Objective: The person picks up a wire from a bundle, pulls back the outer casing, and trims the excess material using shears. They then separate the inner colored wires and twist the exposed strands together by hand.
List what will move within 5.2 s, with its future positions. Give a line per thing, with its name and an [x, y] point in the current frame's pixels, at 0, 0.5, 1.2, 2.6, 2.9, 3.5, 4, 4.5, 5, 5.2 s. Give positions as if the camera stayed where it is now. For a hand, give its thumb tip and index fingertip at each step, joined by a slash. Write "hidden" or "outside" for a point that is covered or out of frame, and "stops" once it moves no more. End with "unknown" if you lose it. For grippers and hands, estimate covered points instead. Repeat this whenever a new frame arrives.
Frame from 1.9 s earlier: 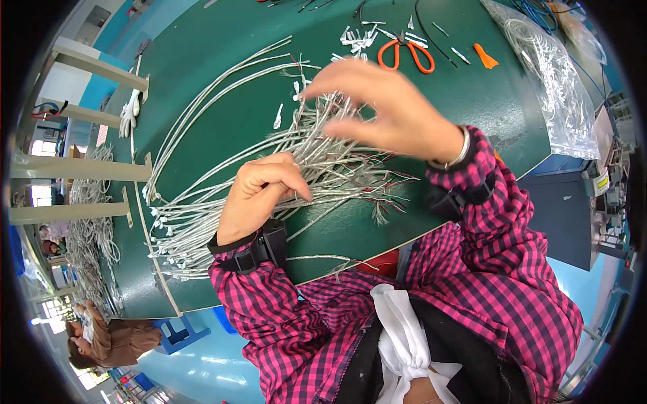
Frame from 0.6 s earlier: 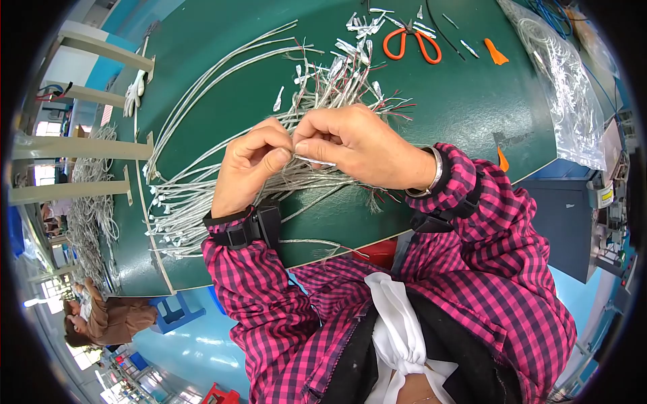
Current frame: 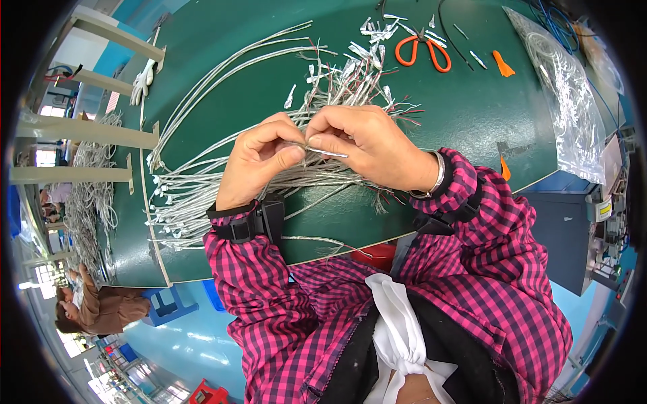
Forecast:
silver braided cable: [306, 148] [305, 132] [306, 135] [303, 143] [303, 145] [306, 162] [305, 138] [300, 116] [301, 105] [302, 99]
left hand: [304, 153]/[302, 148] [309, 141]/[306, 130] [299, 141]/[301, 124] [295, 141]/[299, 135] [294, 144]/[299, 137] [300, 159]/[299, 153] [299, 146]/[295, 132] [301, 130]/[290, 115] [297, 116]/[296, 106] [298, 110]/[296, 100]
right hand: [315, 140]/[318, 137] [321, 128]/[314, 130] [315, 141]/[310, 137] [316, 150]/[314, 145] [313, 156]/[308, 159] [321, 162]/[305, 177] [315, 140]/[310, 162] [317, 119]/[316, 126] [318, 98]/[316, 100] [318, 90]/[319, 87]

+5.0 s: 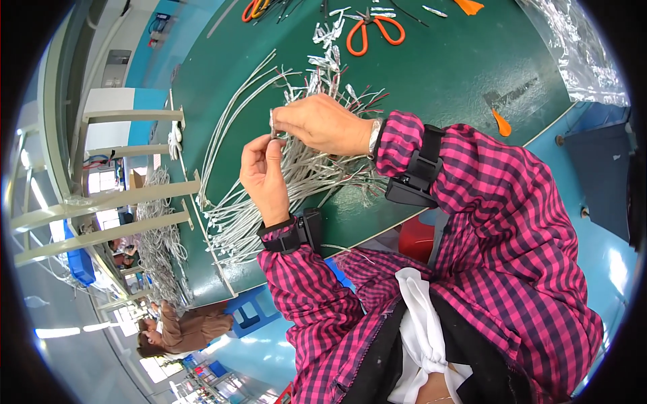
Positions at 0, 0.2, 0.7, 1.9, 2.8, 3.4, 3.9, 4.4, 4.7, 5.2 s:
silver braided cable: [274, 135] [273, 131] [263, 138] [271, 142] [262, 143] [255, 147] stops
orange-handled shears: [372, 29] [372, 29] [372, 29] [372, 29] [373, 28] [292, 118] [297, 134] [294, 141] [294, 144] [294, 149]
left hand: [276, 144]/[273, 137] [274, 139]/[271, 132] [264, 144]/[259, 138] [269, 146]/[263, 140] [264, 147]/[258, 141] [257, 150]/[252, 145] unknown
right hand: [280, 127]/[284, 127] [279, 120]/[283, 115] [276, 140]/[279, 132] [287, 81]/[290, 74] [386, 29]/[386, 19] [305, 109]/[286, 102] [314, 129]/[286, 126] [314, 134]/[285, 129] [314, 139]/[284, 132] [312, 142]/[284, 135]

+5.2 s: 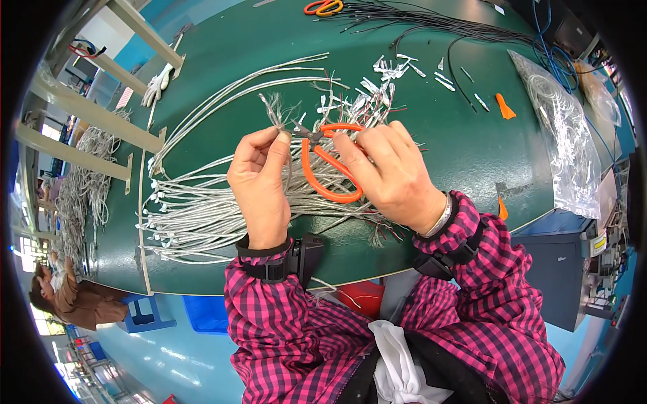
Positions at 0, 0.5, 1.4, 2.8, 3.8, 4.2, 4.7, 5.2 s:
silver braided cable: [284, 132] [289, 134] [277, 132] [281, 133] [290, 137] [290, 137] [311, 142] [330, 149]
orange-handled shears: [328, 157] [324, 151] [324, 162] [331, 153] [318, 163] [359, 113] [412, 105] [412, 105]
left hand: [284, 136]/[278, 128] [285, 138]/[283, 131] [279, 135]/[273, 129] [283, 136]/[279, 132] [288, 139]/[286, 133] [290, 140]/[286, 135] [311, 145]/[306, 138] [329, 153]/[325, 146]
right hand: [359, 159]/[342, 135] [354, 161]/[340, 136] [353, 168]/[337, 140] [358, 161]/[345, 135] [351, 167]/[335, 142] [384, 129]/[375, 104] [346, 129]/[345, 106] [340, 136]/[336, 130]

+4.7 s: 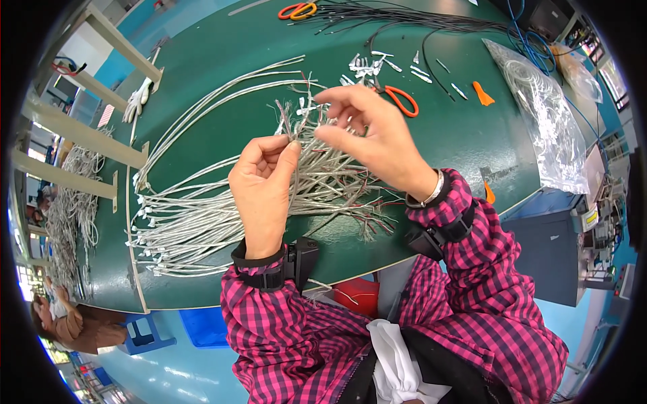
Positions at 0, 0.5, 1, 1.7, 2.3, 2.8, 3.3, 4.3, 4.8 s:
silver braided cable: [294, 142] [313, 148] [299, 143] [316, 151] [313, 150] [311, 151] [309, 152] stops
left hand: [294, 146]/[288, 139] [312, 152]/[307, 146] [300, 149]/[293, 142] [316, 158]/[303, 145] [310, 157]/[304, 145] [305, 152]/[303, 145] [299, 149]/[298, 145] [309, 161]/[302, 146] [300, 160]/[297, 154]
right hand: [328, 127]/[325, 104] [322, 134]/[317, 128] [335, 126]/[328, 127] [322, 136]/[315, 142] [319, 138]/[315, 147] [321, 139]/[316, 150] [322, 136]/[317, 144] [315, 158]/[317, 158] [313, 162]/[312, 160]

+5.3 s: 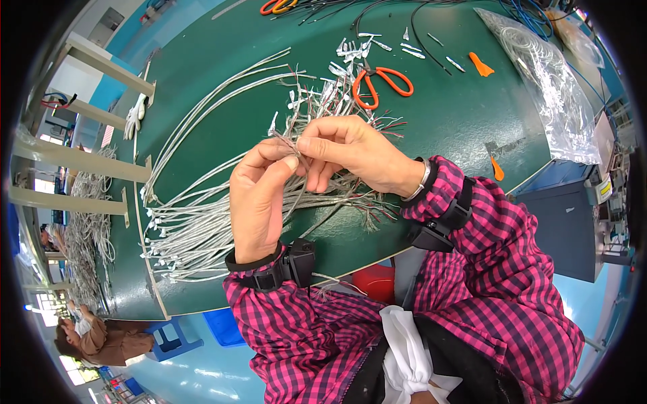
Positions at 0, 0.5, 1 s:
left hand: [292, 163]/[292, 152] [297, 167]/[295, 144] [269, 155]/[276, 138]
right hand: [304, 142]/[302, 158] [303, 150]/[306, 170] [302, 157]/[293, 174]

